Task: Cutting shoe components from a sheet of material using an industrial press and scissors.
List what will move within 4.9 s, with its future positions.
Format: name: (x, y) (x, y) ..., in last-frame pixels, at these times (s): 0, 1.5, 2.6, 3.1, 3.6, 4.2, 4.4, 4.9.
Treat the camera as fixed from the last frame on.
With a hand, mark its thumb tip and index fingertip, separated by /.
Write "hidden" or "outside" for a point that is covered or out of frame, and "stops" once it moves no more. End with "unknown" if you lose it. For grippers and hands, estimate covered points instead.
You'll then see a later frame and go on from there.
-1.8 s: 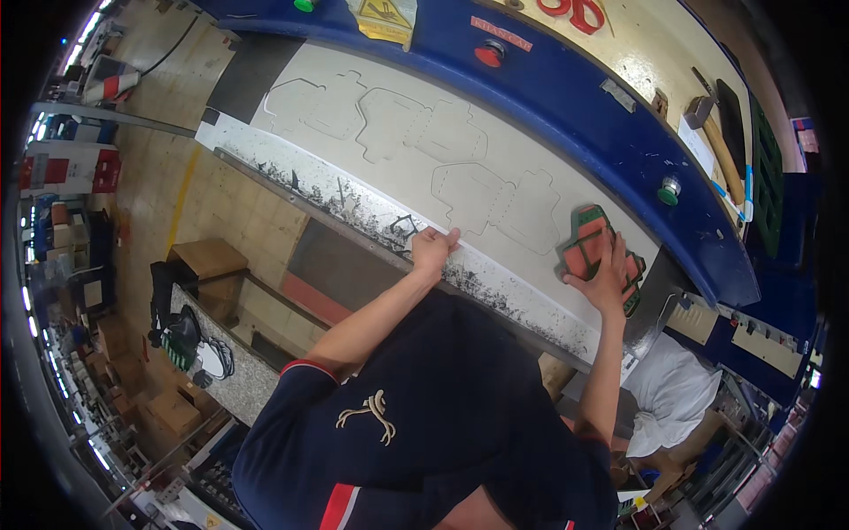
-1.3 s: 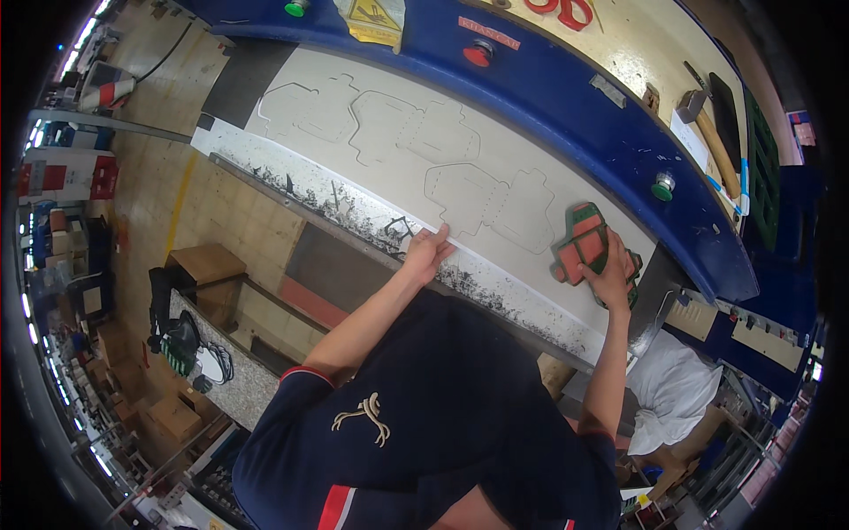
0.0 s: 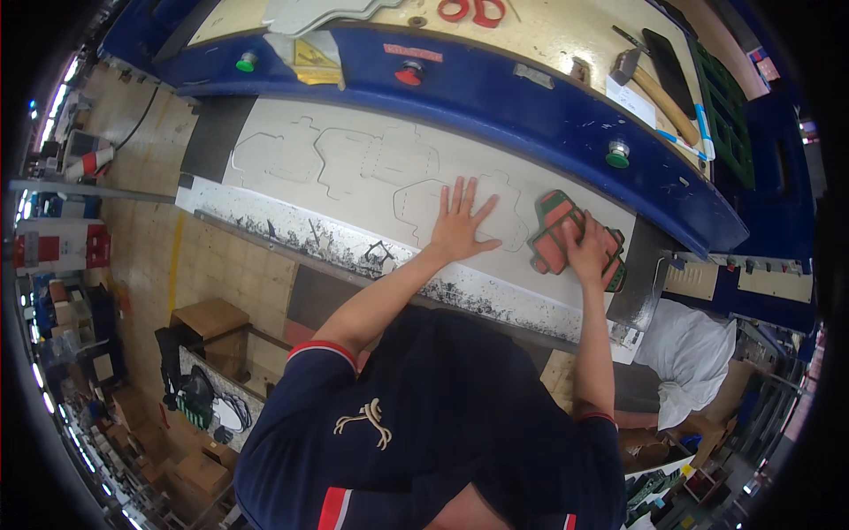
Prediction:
green and red cutting die: (576, 242) (557, 229) (559, 240) (562, 243) (564, 232) hidden hidden hidden
large grey material sheet: (418, 185) (418, 185) (418, 185) (418, 185) (445, 198) (500, 173) stops
sliding press table with black mat: (391, 238) (391, 238) (391, 238) (391, 238) (449, 247) (464, 177) stops
right hand: (563, 229)/(586, 212) (598, 265)/(614, 255) (597, 280)/(613, 272) (598, 282)/(614, 274) (605, 271)/(621, 262) (600, 169)/(596, 182) (570, 228)/(570, 230) (553, 249)/(564, 231)

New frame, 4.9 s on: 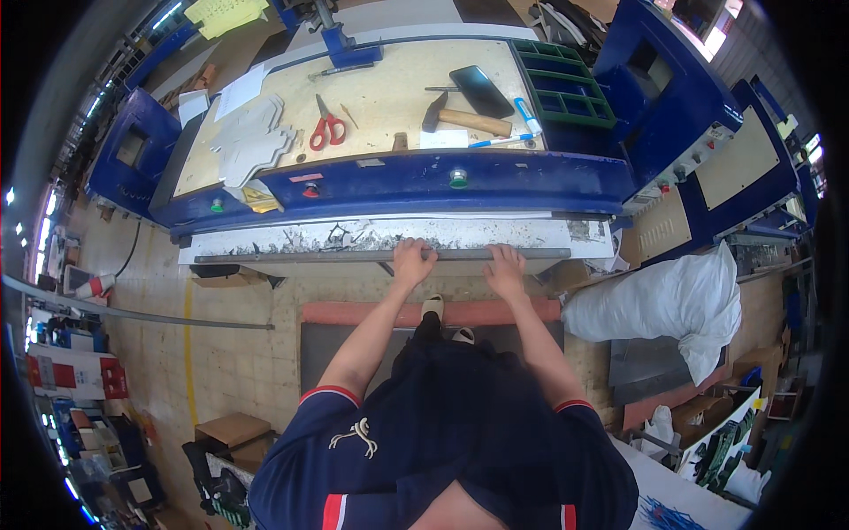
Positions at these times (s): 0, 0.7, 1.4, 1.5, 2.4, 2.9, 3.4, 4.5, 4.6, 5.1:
green and red cutting die: hidden (476, 215) (495, 259) (495, 257) (596, 270) (505, 318) (512, 309) (406, 246) (405, 246) (405, 234)
large grey material sheet: (378, 219) (378, 219) (378, 219) (378, 219) (355, 262) (361, 265) (372, 247) (365, 249) stops
sliding press table with black mat: (389, 233) (390, 253) (366, 315) stops
grey cut shoe component: (382, 258) (382, 258) (382, 258) (382, 258) (390, 261) (388, 262) (393, 239) hidden hidden hidden
left hand: (433, 253)/(426, 249) (432, 273)/(426, 271) (439, 242)/(434, 221) (441, 244)/(435, 221) (363, 302)/(372, 312) (370, 296)/(373, 307) (377, 273)/(381, 282) (352, 278)/(338, 253) (360, 274)/(345, 245) (365, 262)/(352, 232)
right hand: (486, 266)/(489, 246) (490, 290)/(494, 269) (455, 271)/(462, 234) (460, 269)/(466, 232) (606, 245)/(609, 218) (493, 314)/(483, 277) (503, 302)/(503, 263) (456, 250)/(437, 272) (451, 265)/(449, 281) (460, 256)/(468, 226)

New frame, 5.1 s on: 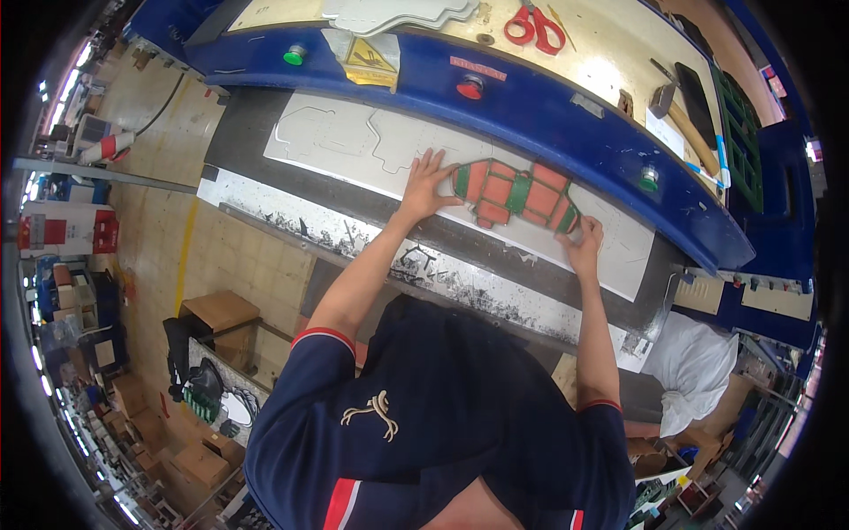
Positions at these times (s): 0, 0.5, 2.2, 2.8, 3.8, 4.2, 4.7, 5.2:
left hand: (459, 203)/(457, 164) (456, 199)/(454, 162) (452, 195)/(449, 157) (146, 67)/(145, 69) (153, 70)/(150, 68) (153, 74)/(146, 65) (261, 195)/(252, 186) (274, 204)/(267, 197)
right hand: (556, 239)/(577, 215) (553, 236)/(573, 213) (565, 234)/(589, 201) (601, 285)/(615, 285) (595, 320)/(594, 324) (581, 305)/(581, 305) (579, 292)/(577, 291) (574, 306)/(573, 304)

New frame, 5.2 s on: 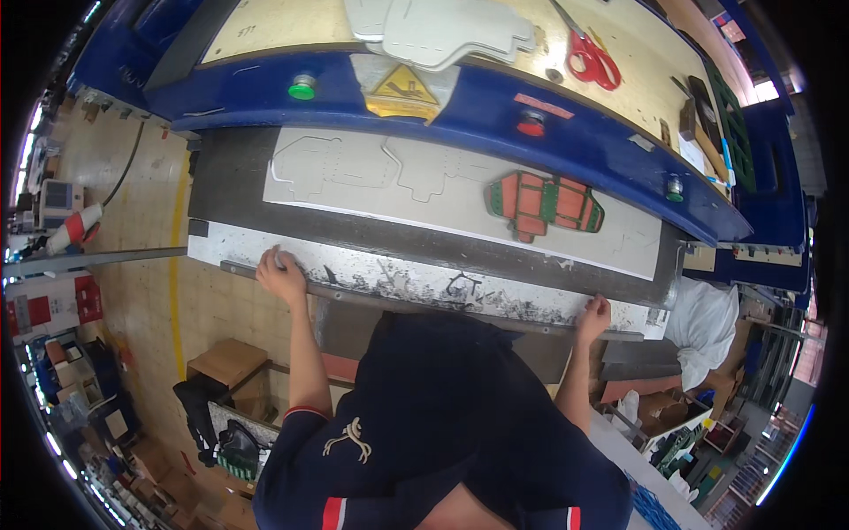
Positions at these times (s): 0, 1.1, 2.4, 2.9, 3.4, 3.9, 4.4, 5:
left hand: (284, 253)/(274, 247) (483, 214)/(479, 184) (486, 214)/(483, 184) (489, 214)/(485, 183) (491, 214)/(486, 182) (482, 213)/(482, 183) (403, 513)/(432, 514) outside
right hand: (598, 296)/(596, 294) (596, 228)/(593, 226) (598, 227)/(594, 225) (600, 226)/(595, 225) (601, 225)/(595, 226) (599, 224)/(594, 224) (596, 226)/(593, 223) (614, 228)/(601, 221)

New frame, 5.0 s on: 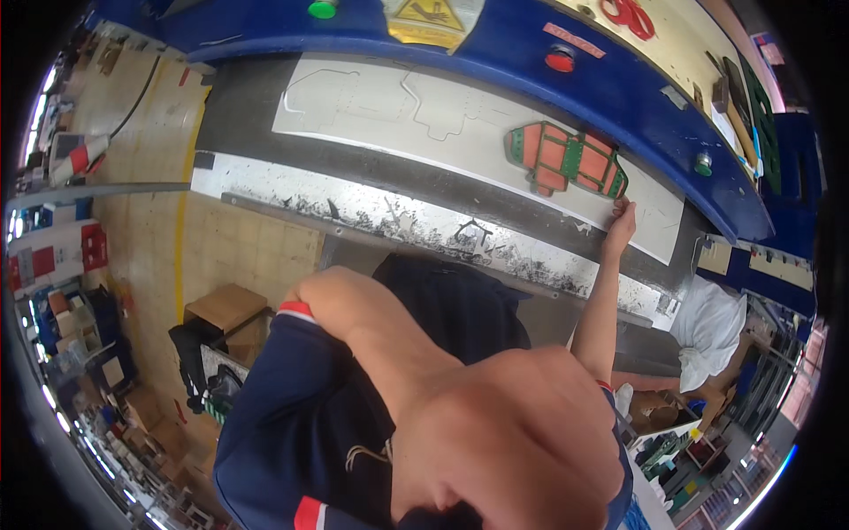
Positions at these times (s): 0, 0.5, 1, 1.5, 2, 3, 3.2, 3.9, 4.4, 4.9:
sliding press table with black mat: (451, 199) (451, 199) (451, 199) (451, 199) (451, 199) (458, 171) (459, 161) (465, 135) (461, 156) (451, 219)
left hand: outside/(522, 512) (463, 513)/(566, 526) (476, 204)/(472, 195) (431, 304)/(439, 295) (371, 253)/(354, 279) (431, 210)/(419, 216) (430, 203)/(419, 207) (438, 181)/(428, 187) (431, 204)/(422, 210) (451, 193)/(461, 200)
right hand: (630, 200)/(617, 193) (626, 198)/(612, 190) (634, 201)/(621, 191) (635, 201)/(622, 193) (640, 212)/(630, 200) (722, 223)/(713, 222) (706, 213)/(698, 208) (573, 220)/(571, 230) (564, 240)/(563, 252) (517, 206)/(529, 196)

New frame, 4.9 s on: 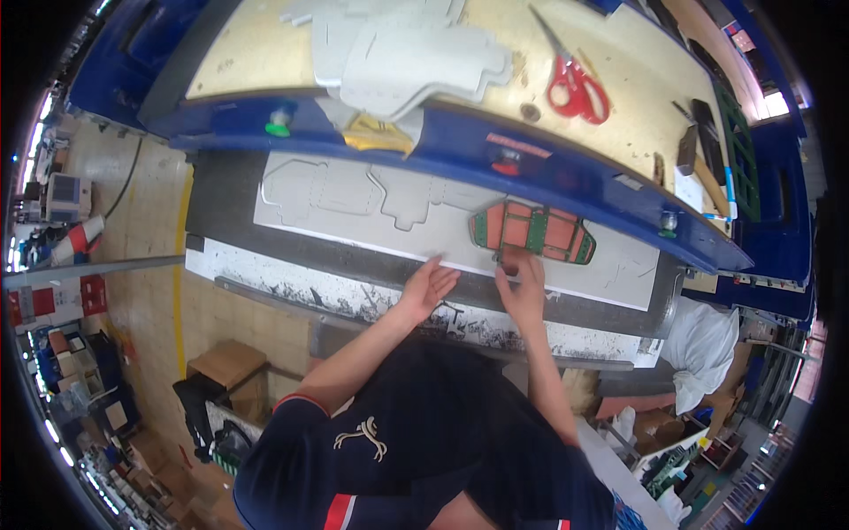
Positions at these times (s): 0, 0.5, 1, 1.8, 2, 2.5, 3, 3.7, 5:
green and red cutting die: (533, 232) (528, 241) (530, 237) (542, 276) (578, 281) (668, 310) (622, 318) (616, 322) (616, 322)
grey cut shoe component: hidden hidden hidden (531, 230) (531, 230) (531, 230) (528, 219) (534, 218) (537, 287)
left hand: (437, 257)/(448, 262) (460, 257)/(457, 249) (470, 227)/(469, 199) (476, 217)/(474, 190) (475, 238)/(475, 215) (499, 260)/(502, 260) (496, 236)/(489, 234) (503, 244)/(502, 234) (513, 290)/(512, 286)
right hand: (502, 269)/(512, 258) (491, 262)/(497, 209) (497, 256)/(499, 206) (537, 331)/(518, 293) (554, 330)/(572, 292) (682, 309)/(704, 304) (594, 336)/(601, 297) (584, 239)/(566, 241) (543, 344)/(532, 341)

